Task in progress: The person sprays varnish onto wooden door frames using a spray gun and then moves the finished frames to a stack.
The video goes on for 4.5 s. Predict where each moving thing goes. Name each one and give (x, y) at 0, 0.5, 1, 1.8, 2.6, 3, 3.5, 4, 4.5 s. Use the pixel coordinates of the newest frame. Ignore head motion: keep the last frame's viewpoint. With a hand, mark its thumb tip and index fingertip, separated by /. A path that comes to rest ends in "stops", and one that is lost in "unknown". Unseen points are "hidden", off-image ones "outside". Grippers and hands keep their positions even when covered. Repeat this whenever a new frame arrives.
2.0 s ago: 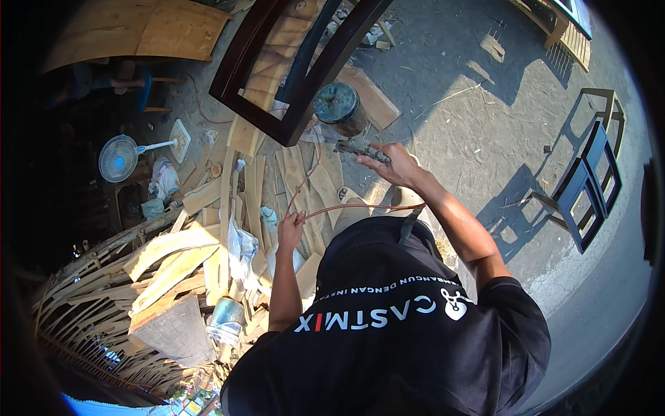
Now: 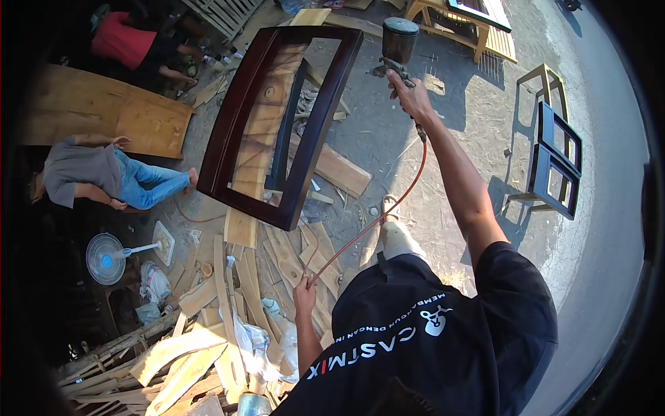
spray gun with paint cup: (397, 60) (389, 24) (367, 8) outside (382, 165) (408, 243) (293, 184) (192, 217) (161, 166)
red air hose: (374, 222) (391, 193) (395, 170) (373, 157) (302, 276) (250, 278) (212, 214) (217, 205) (146, 173)
left hand: (310, 278)/(312, 285) (330, 242)/(329, 251) (344, 229)/(342, 237) (341, 241)/(338, 250) (239, 298)/(241, 301) (198, 276)/(197, 277) (168, 221)/(169, 223) (177, 188)/(177, 184) (159, 150)/(162, 148)
right hand: (386, 77)/(391, 96) (384, 35)/(393, 53) (360, 18)/(375, 32) (323, 12)/(339, 24) (366, 177)/(367, 174) (387, 233)/(385, 233) (278, 174)/(291, 170) (186, 209)/(214, 202) (156, 161)/(169, 167)

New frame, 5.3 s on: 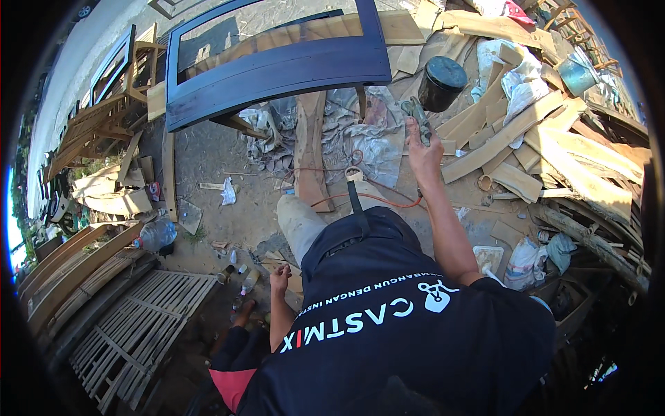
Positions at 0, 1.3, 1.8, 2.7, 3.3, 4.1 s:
spray gun with paint cup: (429, 101) (318, 130) (217, 138) (263, 141) (386, 130) (419, 119)
red air hose: (390, 203) (286, 237) (268, 230) (294, 232) (312, 211) (362, 217)
left hand: (287, 264)/(287, 266) (213, 208)/(216, 205) (208, 240)/(210, 239) (203, 235)/(204, 235) (205, 218)/(207, 216) (240, 221)/(240, 219)
right hand: (407, 122)/(411, 125) (290, 150)/(307, 153) (203, 165)/(224, 157) (238, 161)/(254, 160) (362, 131)/(355, 143) (393, 126)/(395, 132)

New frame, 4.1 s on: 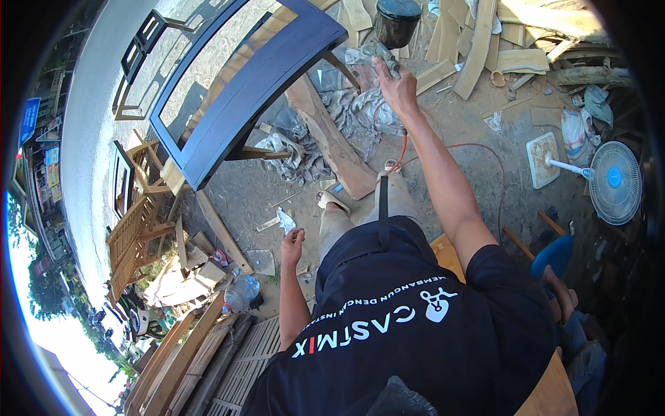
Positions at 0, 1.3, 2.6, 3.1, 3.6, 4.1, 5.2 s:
spray gun with paint cup: (390, 42) (203, 164) (174, 169) (217, 87) (228, 92) (168, 190) (157, 192)
red air hose: (402, 156) (258, 216) (194, 250) (237, 197) (235, 198) (171, 247) (166, 240)
left hand: (301, 232)/(301, 230) (239, 247)/(241, 245) (175, 222)/(177, 221) (189, 227)/(192, 227) (192, 223)/(195, 223) (178, 203)/(182, 201) (172, 212)/(175, 211)
right hand: (373, 61)/(380, 67) (199, 192)/(220, 181) (169, 183)/(188, 182) (205, 100)/(232, 107) (218, 107)/(241, 117) (162, 201)/(175, 200) (153, 195)/(168, 196)

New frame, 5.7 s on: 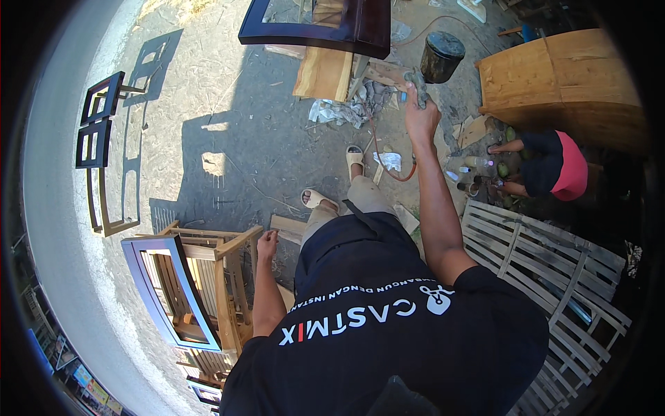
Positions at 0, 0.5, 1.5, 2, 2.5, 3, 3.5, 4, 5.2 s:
spray gun with paint cup: (430, 73) (336, 50) (402, 77) (376, 66) (272, 54) (370, 51) (429, 81) (411, 75) outside
red air hose: (400, 179) (362, 155) (377, 180) (371, 169) (368, 169) (365, 170) (385, 180) (388, 179) (370, 106)
left hand: (275, 230)/(276, 229) (279, 244)/(280, 243) (275, 240)/(276, 238) (273, 241)/(275, 240) (277, 256)/(278, 255) (278, 244)/(280, 242) (271, 230)/(272, 229) (276, 234)/(277, 232) (271, 209)/(271, 209)
right hand: (410, 86)/(413, 97) (322, 75)/(333, 80) (381, 94)/(385, 97) (357, 87)/(363, 89) (262, 79)/(278, 82) (349, 72)/(356, 80) (406, 95)/(408, 101) (390, 93)/(394, 99) (298, 18)/(315, 27)

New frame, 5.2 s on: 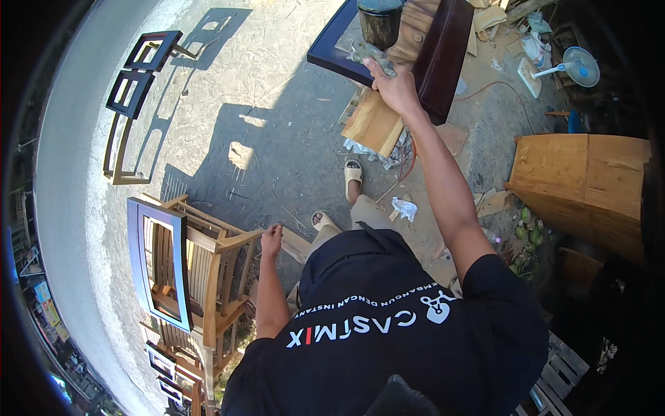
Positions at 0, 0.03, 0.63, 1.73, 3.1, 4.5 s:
spray gun with paint cup: (376, 40) (373, 34) (359, 30) (411, 111) (373, 300) (304, 301)
red air hose: (405, 174) (403, 168) (412, 143) (325, 187) (374, 236) (361, 223)
left hand: (280, 228)/(280, 226) (280, 228)/(280, 226) (294, 236)/(294, 237) (242, 191)/(243, 194) (325, 185)/(340, 177) (323, 191)/(332, 182)
right hand: (366, 63)/(378, 75) (364, 56)/(375, 69) (358, 49)/(368, 67) (385, 124)/(378, 128) (381, 281)/(379, 280) (310, 287)/(312, 293)

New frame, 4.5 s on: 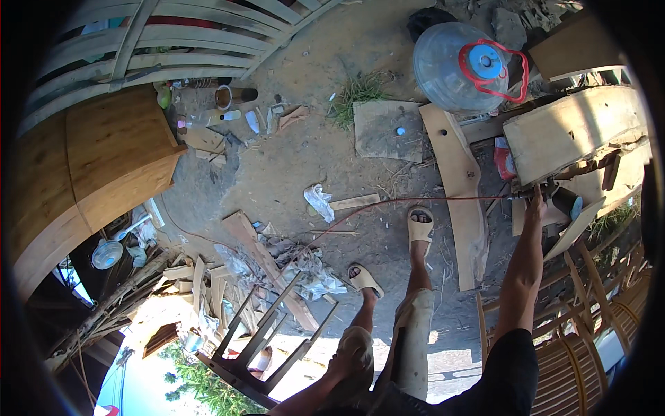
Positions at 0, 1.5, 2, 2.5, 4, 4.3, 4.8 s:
red air hose: (405, 199) (215, 213) stops
right hand: (529, 197)/(536, 186) (386, 263)/(404, 253) (325, 207)/(348, 197) (211, 123)/(225, 113) (217, 131)/(232, 126) (222, 126)/(236, 120) (225, 124)/(236, 114)

